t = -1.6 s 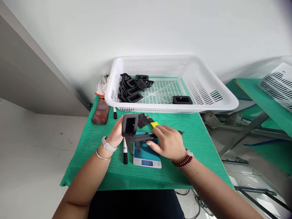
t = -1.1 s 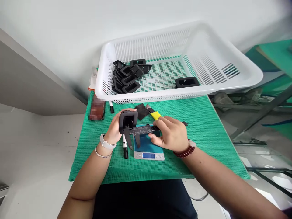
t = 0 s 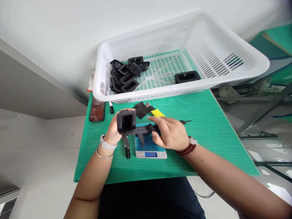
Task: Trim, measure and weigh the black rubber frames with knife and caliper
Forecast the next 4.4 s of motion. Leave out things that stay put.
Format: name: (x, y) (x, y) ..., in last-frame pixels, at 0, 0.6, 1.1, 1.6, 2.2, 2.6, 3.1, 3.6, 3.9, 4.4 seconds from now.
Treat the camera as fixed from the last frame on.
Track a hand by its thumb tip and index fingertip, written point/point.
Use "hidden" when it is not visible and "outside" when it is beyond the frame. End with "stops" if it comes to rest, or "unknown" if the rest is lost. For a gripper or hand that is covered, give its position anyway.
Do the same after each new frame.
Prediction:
black rubber frame: (127, 121) (127, 121) (125, 119) (126, 116) (126, 114) (122, 113) (117, 112) (118, 113) (118, 113) (121, 114)
black caliper: (147, 129) (147, 129) (145, 127) (145, 127) (146, 125) (146, 123) (145, 117) (146, 119) (146, 119) (147, 121)
left hand: (123, 111)/(131, 113) (122, 111)/(130, 112) (118, 108)/(129, 112) (110, 106)/(129, 106) (127, 115)/(129, 107) (126, 115)/(125, 108) (121, 113)/(120, 106) (122, 113)/(121, 106) (122, 113)/(120, 107) (124, 114)/(124, 108)
right hand: (152, 131)/(149, 119) (152, 131)/(147, 118) (149, 131)/(147, 118) (148, 131)/(147, 119) (145, 131)/(149, 119) (146, 126)/(151, 117) (148, 120)/(160, 115) (146, 123)/(158, 113) (145, 126)/(159, 116) (144, 125)/(161, 120)

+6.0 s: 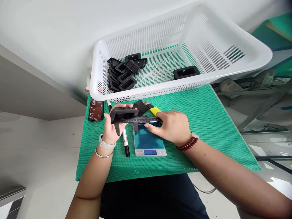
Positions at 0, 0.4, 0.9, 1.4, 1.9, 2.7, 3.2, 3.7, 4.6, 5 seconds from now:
black rubber frame: (124, 114) (123, 115) (122, 115) (121, 115) (121, 114) (121, 116) (122, 116) (121, 115) (118, 114) (119, 118)
black caliper: (145, 120) (143, 124) (142, 123) (142, 122) (142, 122) (138, 126) (140, 124) (141, 122) (142, 123) (152, 105)
left hand: (105, 110)/(124, 107) (103, 109)/(124, 107) (102, 109)/(124, 108) (102, 108)/(123, 108) (102, 109)/(122, 107) (102, 107)/(124, 108) (101, 106)/(124, 108) (100, 106)/(123, 108) (96, 107)/(120, 107) (106, 104)/(125, 108)
right hand: (143, 124)/(162, 125) (144, 127)/(162, 128) (147, 126)/(158, 127) (148, 125)/(156, 126) (150, 125)/(156, 126) (143, 132)/(151, 128) (144, 128)/(158, 128) (146, 125)/(157, 127) (147, 126)/(156, 124) (153, 112)/(161, 107)

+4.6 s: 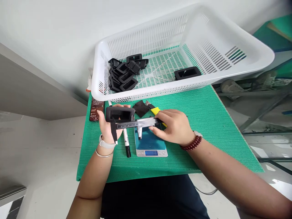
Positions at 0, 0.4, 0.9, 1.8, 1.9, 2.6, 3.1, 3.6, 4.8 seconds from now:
black rubber frame: (120, 114) (120, 119) (125, 119) (132, 125) (129, 122) (128, 120) (131, 116) stops
black caliper: (143, 123) (153, 105) (152, 108) (154, 112) (155, 112) (157, 110) (160, 106) (159, 108) (160, 109)
left hand: (98, 107)/(122, 107) (107, 104)/(126, 108) (122, 109)/(131, 113) (130, 114)/(137, 118) (127, 112)/(135, 117) (123, 111)/(136, 117) (126, 111)/(135, 109) stops
right hand: (148, 126)/(158, 124) (154, 112)/(162, 107) (153, 113)/(159, 109) (152, 116)/(157, 112) (151, 117)/(156, 112) (153, 114)/(155, 105) (156, 111)/(161, 107) (159, 110)/(157, 109) (157, 114)/(157, 99)

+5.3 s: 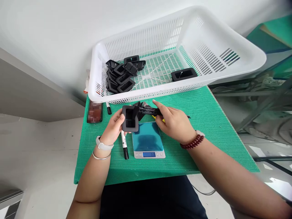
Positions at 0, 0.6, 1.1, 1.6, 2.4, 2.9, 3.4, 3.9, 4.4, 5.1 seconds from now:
black rubber frame: (130, 119) (127, 117) (127, 117) (126, 112) (123, 112) (123, 113) (122, 112) (121, 111) (133, 117) (140, 122)
black caliper: (156, 112) (155, 111) (156, 110) (161, 104) (159, 107) (160, 109) (159, 108) (159, 108) (164, 106) (156, 112)
left hand: (124, 114)/(131, 110) (119, 111)/(127, 109) (118, 110)/(128, 110) (124, 114)/(124, 107) (127, 118)/(121, 109) (127, 120)/(122, 109) (126, 117)/(121, 108) (126, 117)/(122, 108) (134, 125)/(124, 112) (140, 131)/(133, 118)
right hand: (159, 113)/(153, 101) (153, 114)/(154, 109) (152, 114)/(153, 105) (158, 109)/(159, 99) (153, 113)/(156, 102) (153, 112)/(159, 103) (156, 111)/(160, 106) (155, 111)/(160, 108) (158, 109)/(164, 109) (150, 117)/(156, 113)

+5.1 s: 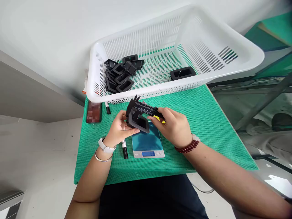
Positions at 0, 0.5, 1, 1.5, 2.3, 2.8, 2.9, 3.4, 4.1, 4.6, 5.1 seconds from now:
black rubber frame: (138, 122) (137, 121) (139, 126) (136, 124) (136, 124) (129, 115) (127, 114) (121, 112) (121, 118) (119, 118) (129, 120)
black caliper: (155, 112) (154, 111) (161, 108) (156, 111) (155, 112) (180, 117) (187, 120) (199, 117) (203, 126) stops
black sandpaper piece: (140, 111) (140, 111) (140, 111) (140, 111) (140, 111) (140, 111) (140, 111) (140, 111) (135, 111) (136, 109) (131, 106)
left hand: (139, 131)/(131, 118) (138, 129)/(129, 119) (132, 126)/(138, 119) (127, 120)/(135, 115) (127, 120)/(134, 114) (127, 120)/(127, 110) (126, 120)/(126, 111) (118, 114)/(121, 106) (111, 109)/(122, 108) (108, 109)/(122, 109) (121, 113)/(129, 114)
right hand: (149, 117)/(155, 113) (152, 114)/(154, 111) (156, 112)/(160, 102) (152, 115)/(155, 108) (154, 115)/(156, 110) (169, 119)/(171, 107) (179, 123)/(181, 112) (191, 115)/(198, 108) (140, 111)/(138, 104) (140, 108)/(147, 103) (144, 112)/(146, 114)

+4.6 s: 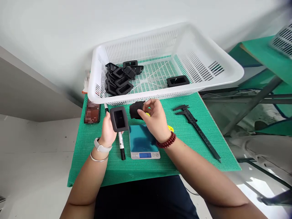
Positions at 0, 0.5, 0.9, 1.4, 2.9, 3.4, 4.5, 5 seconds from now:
black rubber frame: (119, 119) (129, 121) (126, 123) (121, 123) (121, 122) (123, 124) (128, 119) (126, 119)
black sandpaper piece: (137, 110) (136, 107) (127, 111) (128, 113) (129, 114) (131, 120) (136, 114) (136, 113)
left hand: (109, 109)/(122, 111) (121, 114)/(128, 116) (120, 115)/(124, 112) (121, 117)/(124, 112) (124, 118)/(124, 114) (122, 117)/(127, 114) (114, 111)/(112, 110) (101, 105)/(100, 107)
right hand: (140, 110)/(146, 105) (144, 114)/(146, 116) (137, 114)/(137, 112) (129, 117)/(131, 114) (130, 123)/(122, 120) (127, 123)/(124, 120) (133, 117)/(129, 114) (132, 118)/(129, 117)

